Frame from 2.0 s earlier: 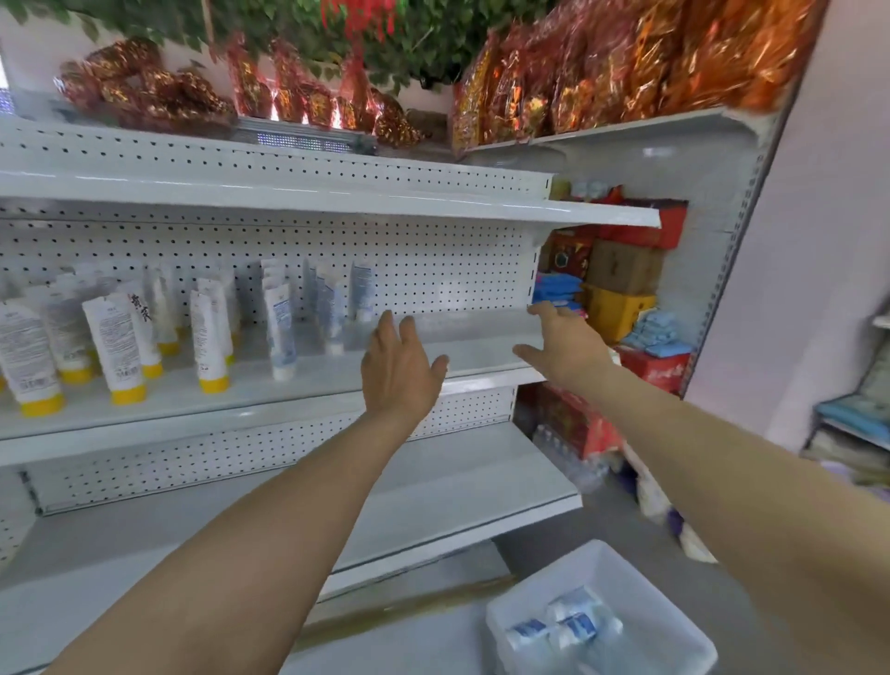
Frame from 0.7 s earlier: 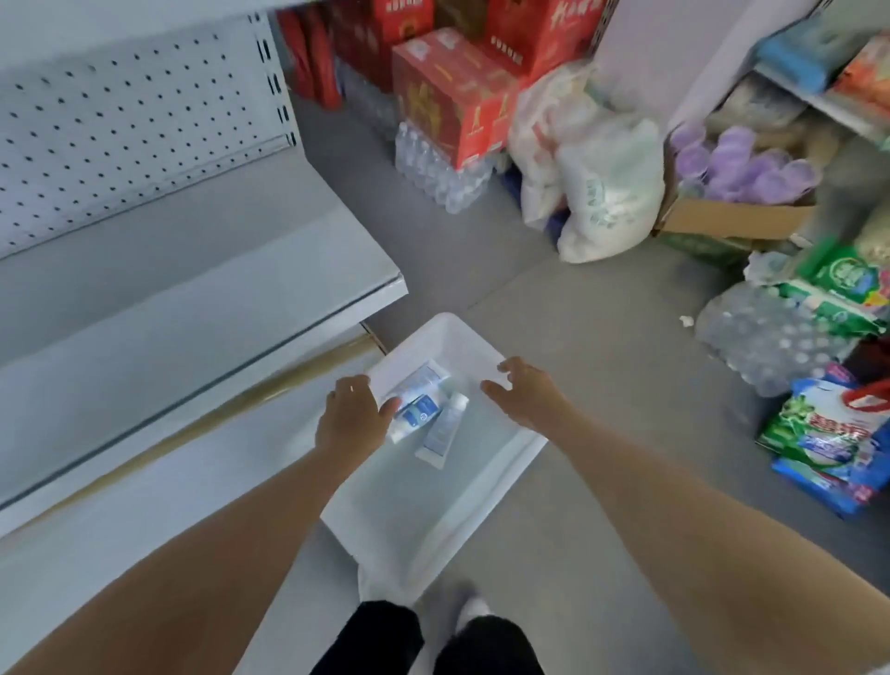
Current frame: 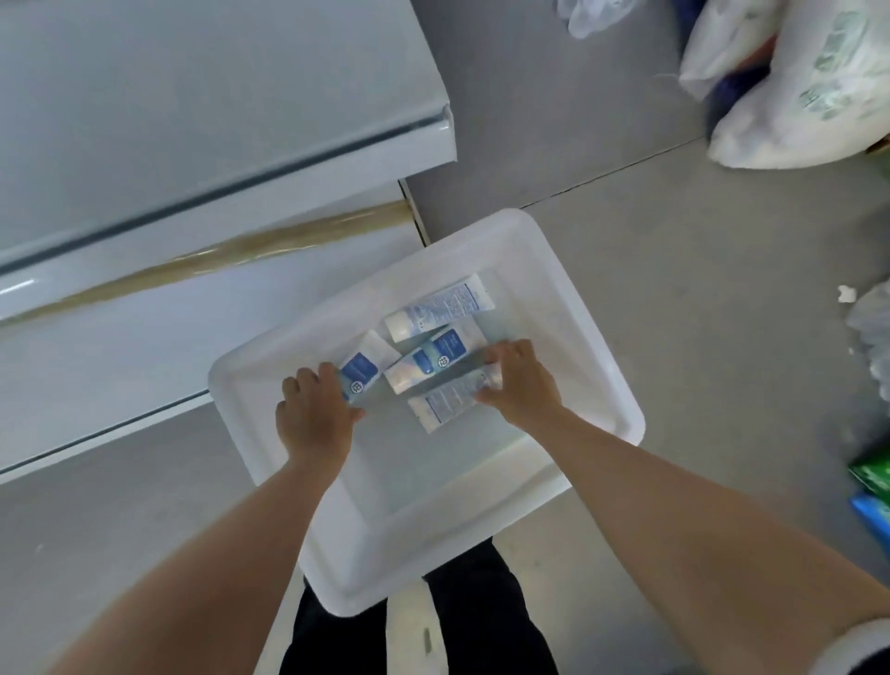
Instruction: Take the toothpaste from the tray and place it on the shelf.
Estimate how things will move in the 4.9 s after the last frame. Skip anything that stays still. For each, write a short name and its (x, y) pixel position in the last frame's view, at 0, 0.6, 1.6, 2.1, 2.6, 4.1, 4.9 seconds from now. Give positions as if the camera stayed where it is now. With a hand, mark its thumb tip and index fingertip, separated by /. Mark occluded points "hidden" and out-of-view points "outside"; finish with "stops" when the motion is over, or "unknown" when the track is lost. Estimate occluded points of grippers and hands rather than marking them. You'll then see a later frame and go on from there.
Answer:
white and blue tube: (362, 369) (361, 429) hidden hidden hidden hidden hidden
white and blue tube: (453, 398) (434, 440) hidden hidden hidden hidden hidden
left hand: (362, 416)/(327, 386) (352, 476)/(353, 468) unknown
right hand: (476, 391)/(485, 361) (438, 455)/(447, 462) unknown

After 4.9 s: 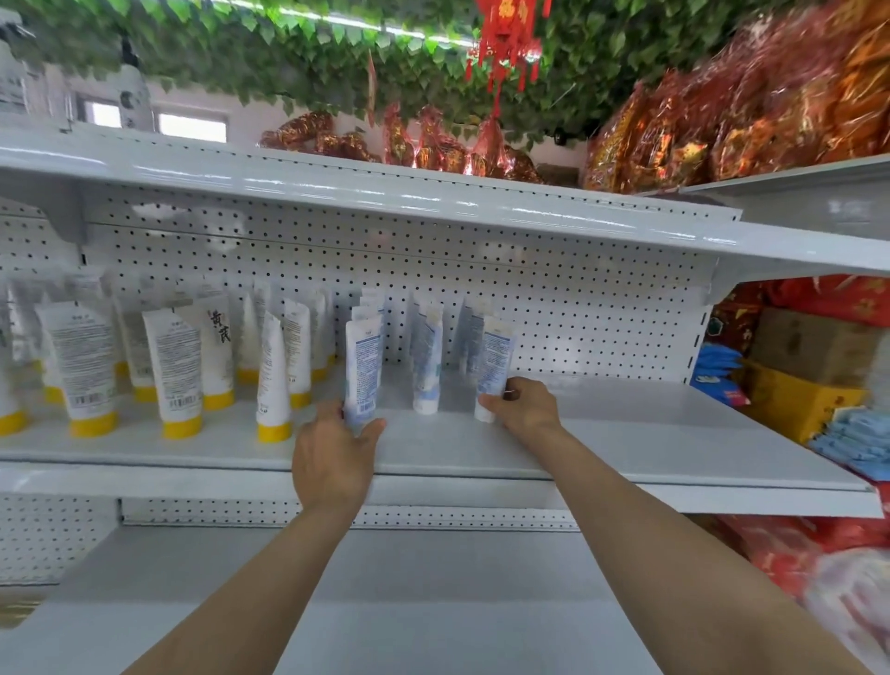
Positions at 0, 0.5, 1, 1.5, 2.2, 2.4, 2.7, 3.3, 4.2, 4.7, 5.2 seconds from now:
left hand: (379, 416)/(352, 410) (376, 422)/(344, 412) (372, 421)/(344, 414) (373, 423)/(342, 412) (726, 516)/(656, 435) (886, 544)/(798, 472) outside/(853, 566) outside outside outside outside
right hand: (481, 397)/(490, 395) (478, 384)/(490, 384) (480, 387)/(493, 388) (482, 392)/(506, 384) (861, 528)/(866, 445) outside outside outside outside outside outside

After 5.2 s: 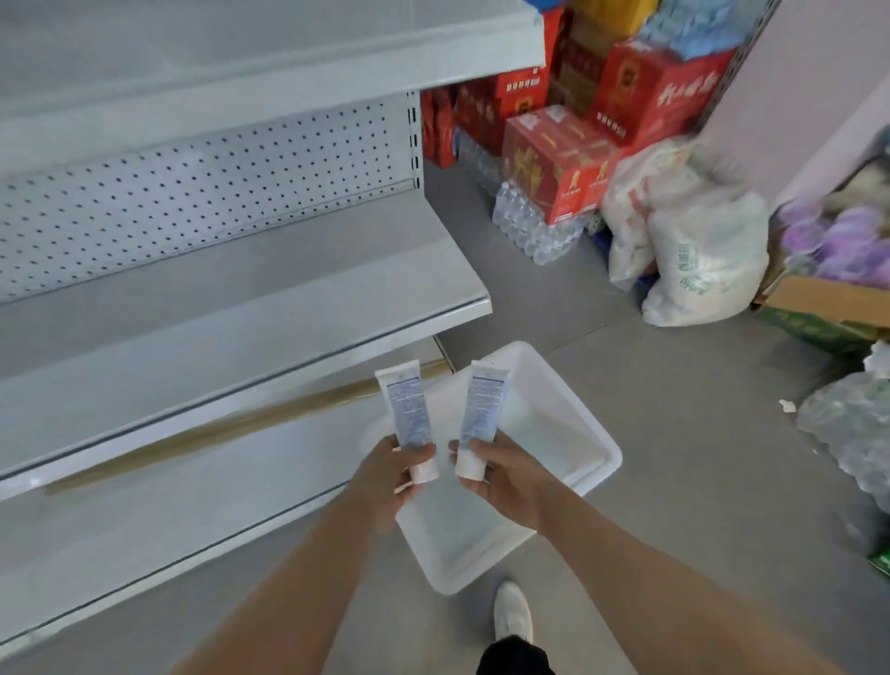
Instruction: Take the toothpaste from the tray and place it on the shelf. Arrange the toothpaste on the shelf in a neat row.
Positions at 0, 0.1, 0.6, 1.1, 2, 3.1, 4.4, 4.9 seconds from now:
white and blue tube: (407, 415) (361, 406) outside outside outside hidden hidden hidden
white and blue tube: (481, 418) (448, 410) outside outside outside hidden hidden hidden
left hand: (434, 452)/(423, 441) (383, 444)/(373, 430) outside outside outside unknown
right hand: (464, 445)/(457, 428) (425, 443)/(422, 425) outside outside outside unknown

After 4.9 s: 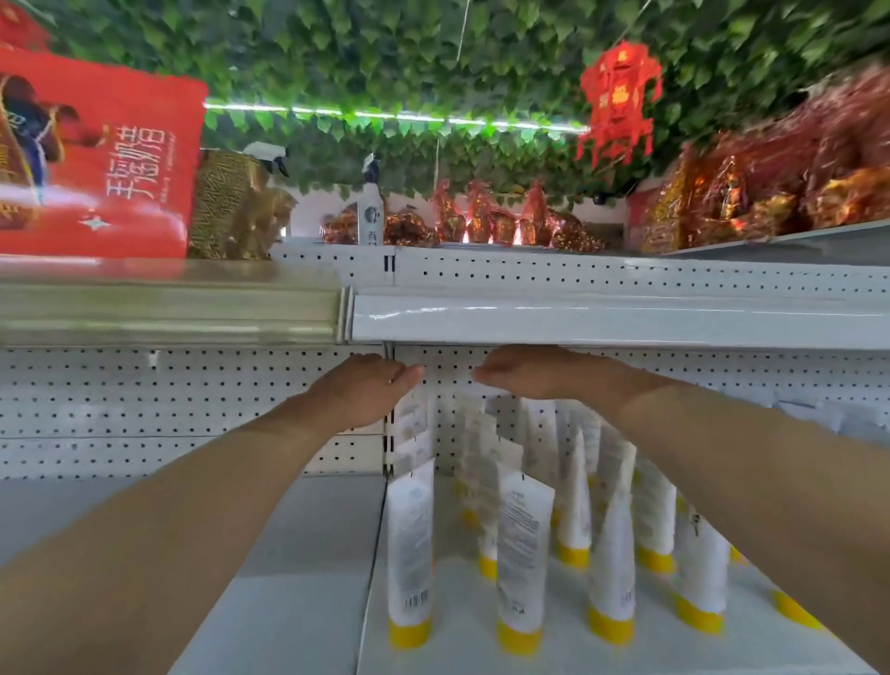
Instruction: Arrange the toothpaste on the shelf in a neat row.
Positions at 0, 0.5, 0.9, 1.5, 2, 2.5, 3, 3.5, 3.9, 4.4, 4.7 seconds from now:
left hand: (419, 366)/(404, 387) (428, 361)/(427, 398) (434, 349)/(427, 402) (418, 395)/(419, 399) (418, 398)/(417, 395) (425, 396)/(424, 396) (422, 396)/(422, 394) (436, 399)/(435, 407) (430, 403)/(424, 402) (413, 416)/(429, 412) (425, 417)/(422, 412)
right hand: (471, 368)/(498, 383) (446, 382)/(457, 404) (447, 371)/(461, 402) (474, 404)/(466, 398) (465, 401)/(467, 393) (465, 401)/(466, 392) (466, 399)/(465, 391) (479, 403)/(463, 407) (481, 418)/(466, 415) (474, 415)/(474, 410) (472, 415)/(475, 409)

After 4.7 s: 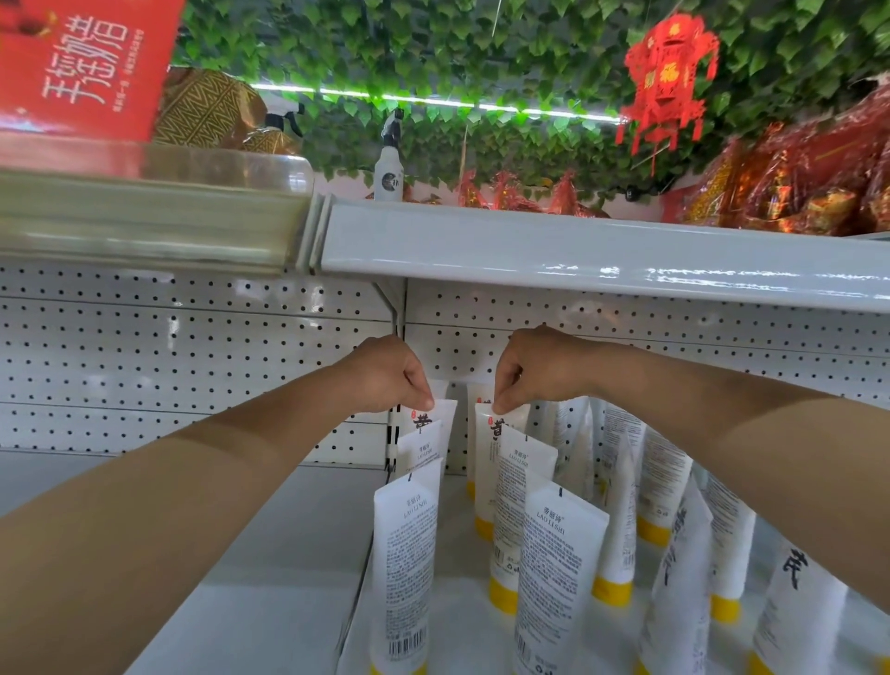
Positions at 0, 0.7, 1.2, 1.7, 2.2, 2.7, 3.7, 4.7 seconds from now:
white tube with yellow cap: (556, 582) (556, 582) (556, 582) (556, 582) (556, 582) (556, 582) (531, 599) (526, 580)
white tube with yellow cap: (419, 448) (419, 448) (422, 451) (444, 508) (442, 499) (440, 495) (439, 477) (439, 477)
white tube with yellow cap: (492, 463) (500, 444) stops
left hand: (433, 406)/(431, 401) (448, 402)/(446, 393) (442, 428)/(446, 413) (428, 429)/(442, 426) (435, 432)/(430, 425) (428, 436)/(426, 429) (414, 468)/(445, 476) (436, 495)/(431, 478)
right hand: (491, 408)/(495, 401) (507, 411)/(489, 402) (524, 447)/(499, 439) (512, 442)/(521, 434) (511, 440)/(521, 432) (512, 442)/(520, 436) (548, 509)/(531, 493) (535, 501)/(525, 491)

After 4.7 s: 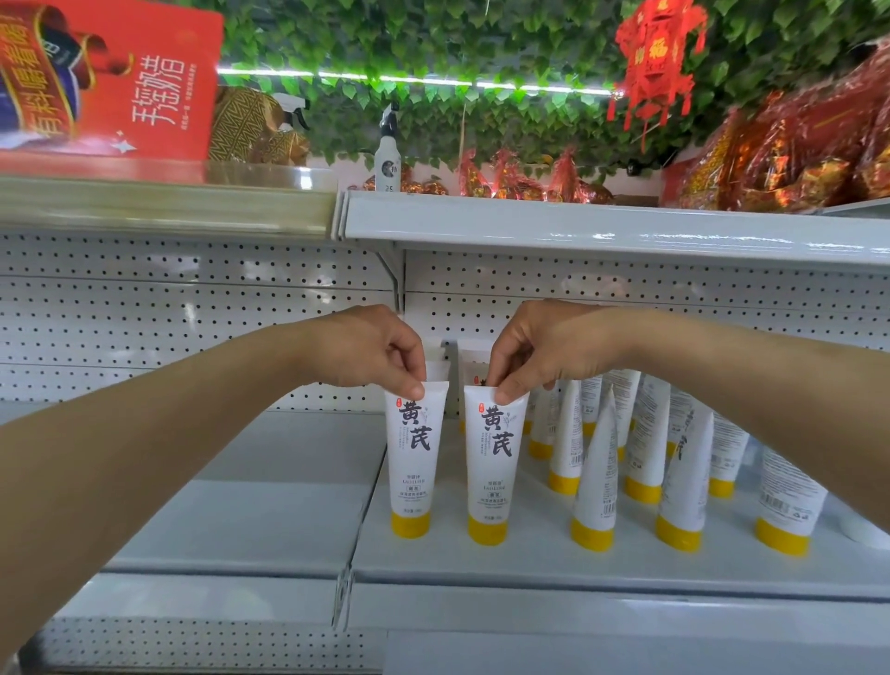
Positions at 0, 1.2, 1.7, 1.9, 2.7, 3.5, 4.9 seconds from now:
white tube with yellow cap: hidden hidden (544, 348) (544, 348) (544, 351) (544, 354) (580, 347)
left hand: (425, 398)/(422, 388) (538, 317)/(523, 318) (587, 318)/(559, 348) (589, 320)/(555, 351) (569, 284)/(537, 342) (541, 341)/(534, 336) (574, 347)/(570, 355)
right hand: (493, 399)/(487, 394) (560, 307)/(577, 318) (587, 309)/(587, 343) (584, 315)/(586, 347) (578, 306)/(588, 348) (587, 348)/(596, 342) (619, 347)/(611, 359)

